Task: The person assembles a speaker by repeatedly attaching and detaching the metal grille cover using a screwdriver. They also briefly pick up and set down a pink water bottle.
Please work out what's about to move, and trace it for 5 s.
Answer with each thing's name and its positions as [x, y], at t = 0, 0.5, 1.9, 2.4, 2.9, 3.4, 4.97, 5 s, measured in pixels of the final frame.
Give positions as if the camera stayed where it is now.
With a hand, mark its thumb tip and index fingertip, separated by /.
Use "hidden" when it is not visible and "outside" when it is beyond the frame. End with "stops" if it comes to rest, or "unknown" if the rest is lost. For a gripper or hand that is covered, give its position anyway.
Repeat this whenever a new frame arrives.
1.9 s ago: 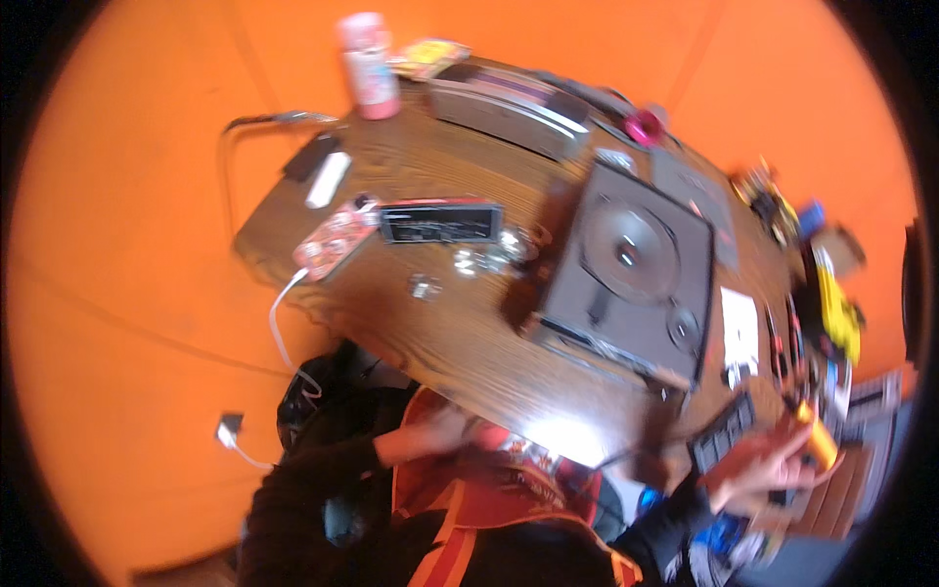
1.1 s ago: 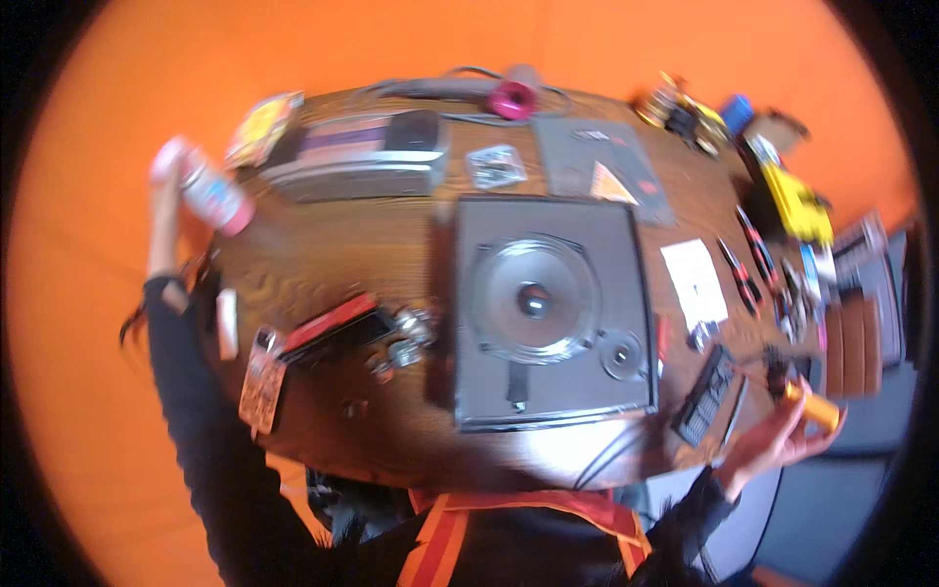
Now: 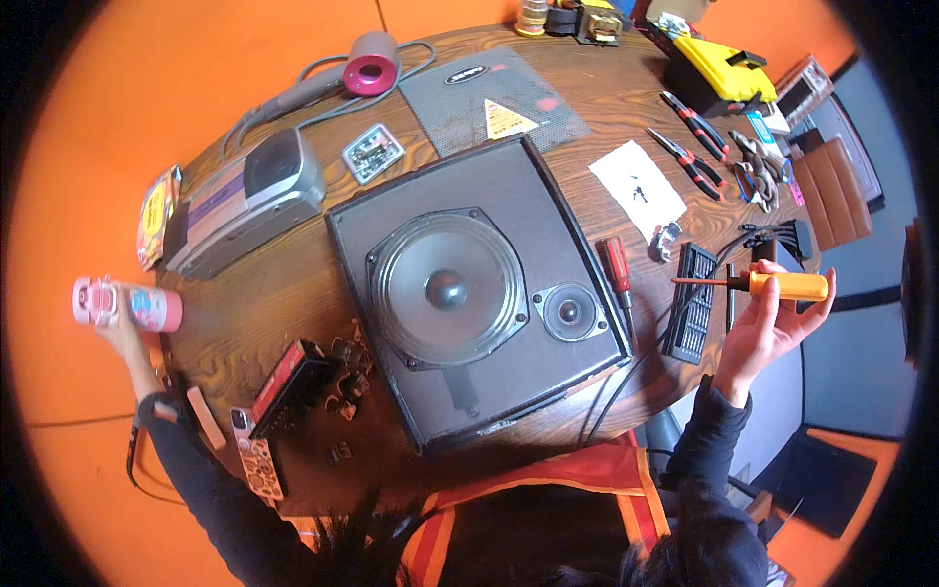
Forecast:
pink water bottle: [129, 305] [87, 369] [658, 537] [647, 533] [640, 509] [615, 482] [598, 469] [597, 468]
yellow-handled screwdriver: [773, 285] [747, 190] [695, 182] [696, 181] [696, 183] [727, 188] [695, 509] [692, 511]
left hand: [120, 288]/[105, 282] [57, 379]/[40, 355] [646, 548]/[645, 528] [642, 555]/[640, 529] [618, 531]/[606, 487] [629, 534]/[578, 485] [617, 512]/[568, 471] [616, 510]/[568, 469]
right hand: [775, 282]/[825, 266] [736, 190]/[768, 173] [694, 181]/[723, 152] [695, 180]/[723, 152] [698, 181]/[722, 153] [721, 194]/[725, 153] [657, 525]/[664, 496] [649, 525]/[660, 498]

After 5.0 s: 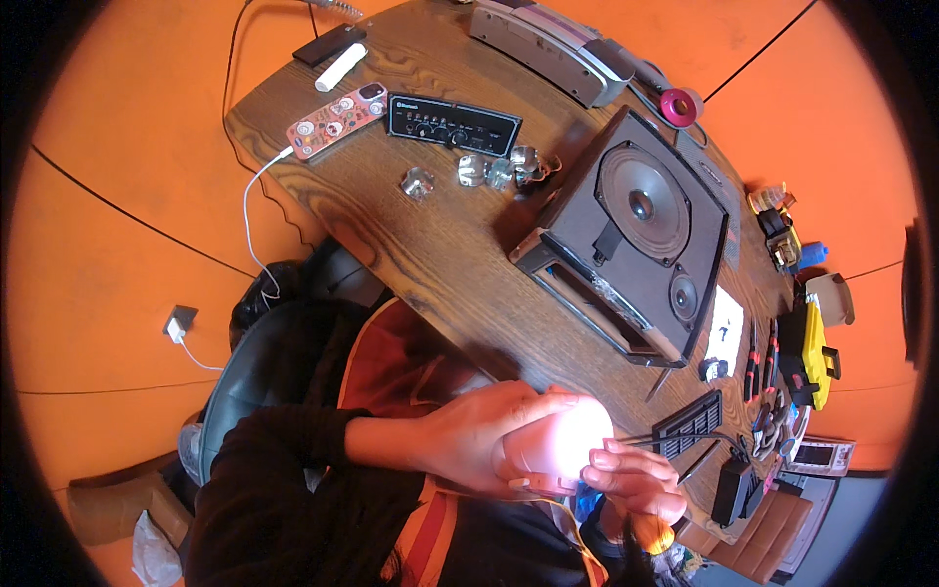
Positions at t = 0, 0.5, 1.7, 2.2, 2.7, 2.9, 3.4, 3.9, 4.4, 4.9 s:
pink water bottle: [555, 446] [263, 49] outside outside stops
yellow-handled screwdriver: [650, 528] [739, 426] [730, 417] [749, 391] [750, 275] [744, 267] [792, 297] [725, 399] [706, 384] [689, 385]
metal speaker grille with triangle sticker: [716, 179] [716, 179] [716, 179] [716, 179] [716, 179] [718, 192] [783, 204] [730, 252] [706, 248] [683, 241]
left hand: [547, 492]/[582, 395] [247, 16]/outside outside [371, 204]/[362, 122] [441, 305]/[447, 263] [442, 310]/[453, 273] [455, 307]/[465, 279] [547, 281]/[560, 218] [544, 270]/[554, 219] [515, 241]/[524, 209]
right hand: [585, 523]/[638, 488] [767, 434]/[770, 406] [756, 421]/[747, 403] [761, 376]/[753, 374] [735, 265]/[732, 277] [729, 254]/[720, 254] [786, 272]/[783, 278] [740, 374]/[729, 369] [712, 362]/[704, 345] [659, 365]/[696, 344]

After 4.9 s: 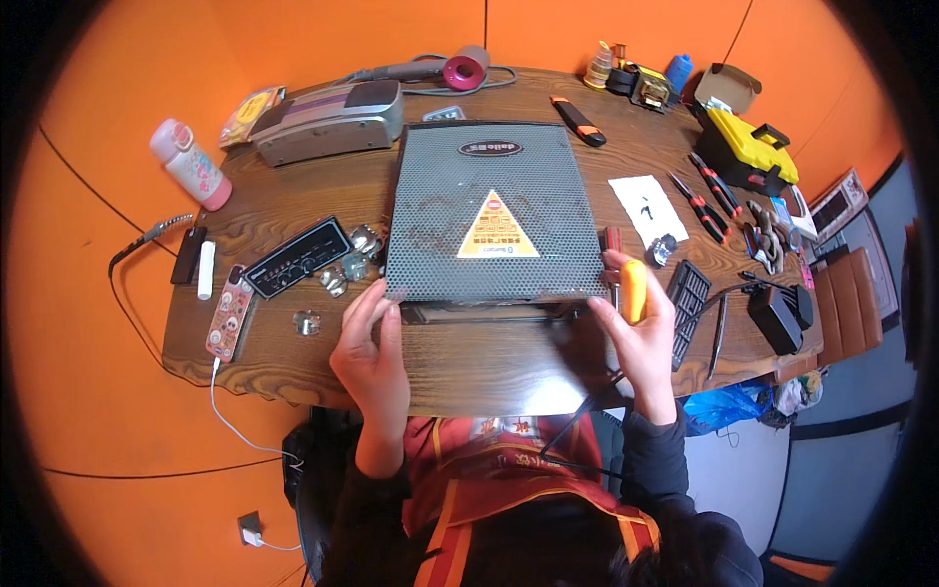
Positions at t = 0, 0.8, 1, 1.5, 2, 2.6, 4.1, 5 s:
yellow-handled screwdriver: [632, 295] [627, 283] [627, 283] [633, 285] [624, 294] [680, 295] [658, 216] [645, 362]
left hand: [392, 313]/[379, 285] [399, 286]/[391, 269] [398, 292]/[389, 277] [485, 295]/[493, 274] [490, 285]/[493, 270] [523, 307]/[522, 259] [532, 315]/[537, 270] [549, 306]/[545, 244]
right hand: [590, 303]/[610, 257] [596, 286]/[606, 249] [596, 284]/[604, 248] [602, 287]/[607, 250] [601, 304]/[597, 265] [698, 301]/[690, 278] [683, 135]/[673, 212] [667, 396]/[644, 380]

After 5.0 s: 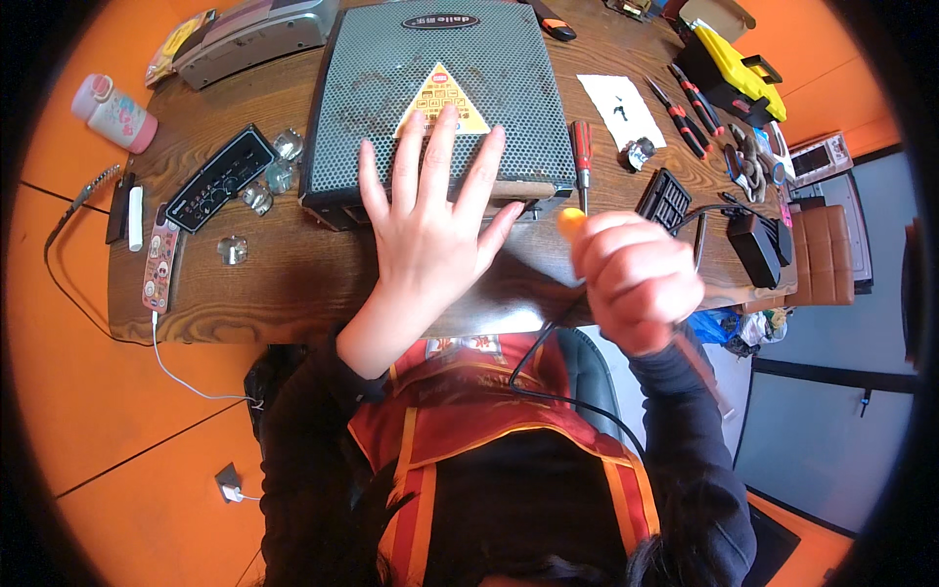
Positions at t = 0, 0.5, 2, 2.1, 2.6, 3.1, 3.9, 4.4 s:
yellow-handled screwdriver: [631, 282] [605, 221] [620, 99] [634, 103] [612, 128] [653, 133] [636, 125] [640, 181]
metal speaker grille with triangle sticker: [439, 94] [435, 86] [430, 79] [428, 80] [431, 77] [429, 61] [428, 50] [431, 85]
left hand: [507, 207]/[502, 132] [502, 214]/[515, 149] [516, 205]/[519, 142] [520, 207]/[519, 142] [365, 176]/[335, 128] [376, 197]/[349, 141] [381, 187]/[379, 132] [354, 200]/[359, 149]
right hand: [663, 331]/[626, 302] [618, 252]/[593, 234] [635, 40]/[625, 108] [666, 37]/[650, 102] [582, 127]/[577, 109] [606, 110]/[604, 59] [588, 107]/[584, 55] [582, 176]/[591, 132]

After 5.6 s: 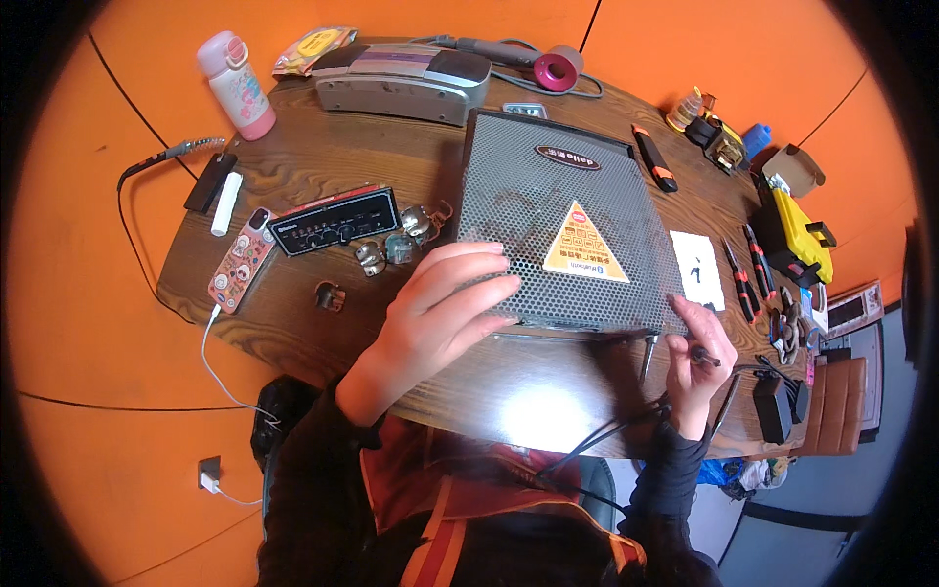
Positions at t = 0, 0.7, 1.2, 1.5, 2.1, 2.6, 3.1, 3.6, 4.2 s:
yellow-handled screwdriver: [698, 355] [694, 351] [682, 348] [684, 347] [680, 333] [695, 337] [693, 340] [716, 313] [701, 291]
metal speaker grille with triangle sticker: [569, 223] [569, 228] [567, 227] [567, 226] [560, 225] [574, 225] [572, 224] [585, 203] [577, 199]
left hand: [502, 319]/[514, 280] [456, 242]/[450, 203] [476, 217]/[471, 187] [477, 218]/[469, 185] [473, 218]/[462, 184] [478, 223]/[471, 183] [467, 217]/[463, 177] [470, 181]/[494, 151] [486, 204]/[477, 145]
right hand: [658, 330]/[678, 297] [652, 336]/[675, 299] [645, 337]/[667, 297] [643, 331]/[679, 288] [637, 330]/[663, 296] [660, 322]/[687, 285] [654, 322]/[680, 290] [672, 294]/[698, 261] [660, 295]/[684, 255]

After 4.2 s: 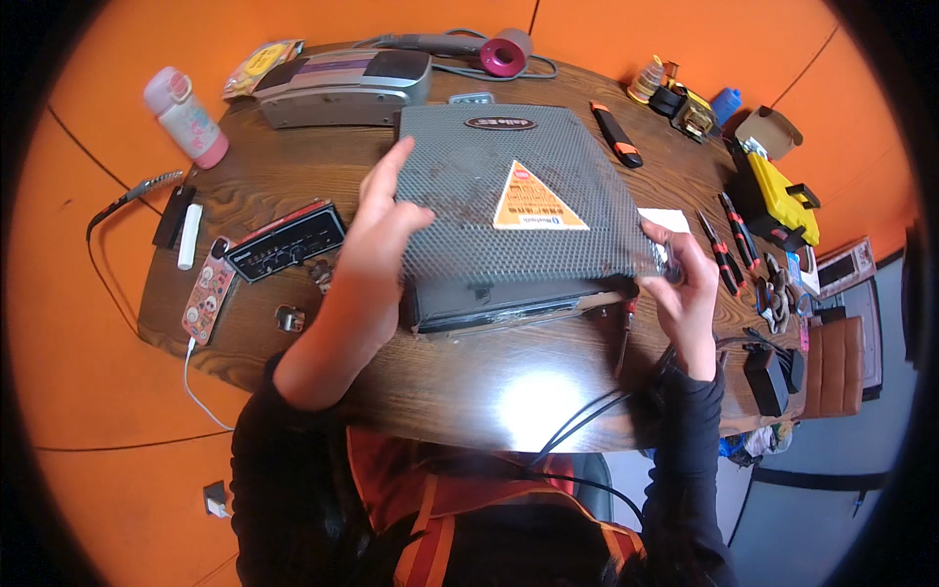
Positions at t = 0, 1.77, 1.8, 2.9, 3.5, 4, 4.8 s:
yellow-handled screwdriver: [672, 273] [600, 202] [601, 203] [627, 260] [627, 292] [642, 287] [670, 278]
metal speaker grille with triangle sticker: [521, 191] [490, 227] [491, 228] [490, 235] [495, 231] [477, 226] [482, 234]
black speaker cabinet: [514, 223] [481, 236] [482, 237] [481, 241] [487, 238] [470, 233] [479, 240]
left hand: [419, 211]/[411, 148] [377, 250]/[368, 193] [378, 250]/[368, 193] [389, 301]/[352, 239] [560, 363]/[562, 313] [358, 271]/[338, 236] [363, 288]/[329, 242]
right hand: [626, 282]/[650, 236] [586, 151]/[578, 149] [587, 149]/[579, 149] [598, 246]/[602, 206] [636, 238]/[618, 222] [719, 249]/[684, 295] [715, 227]/[685, 233]

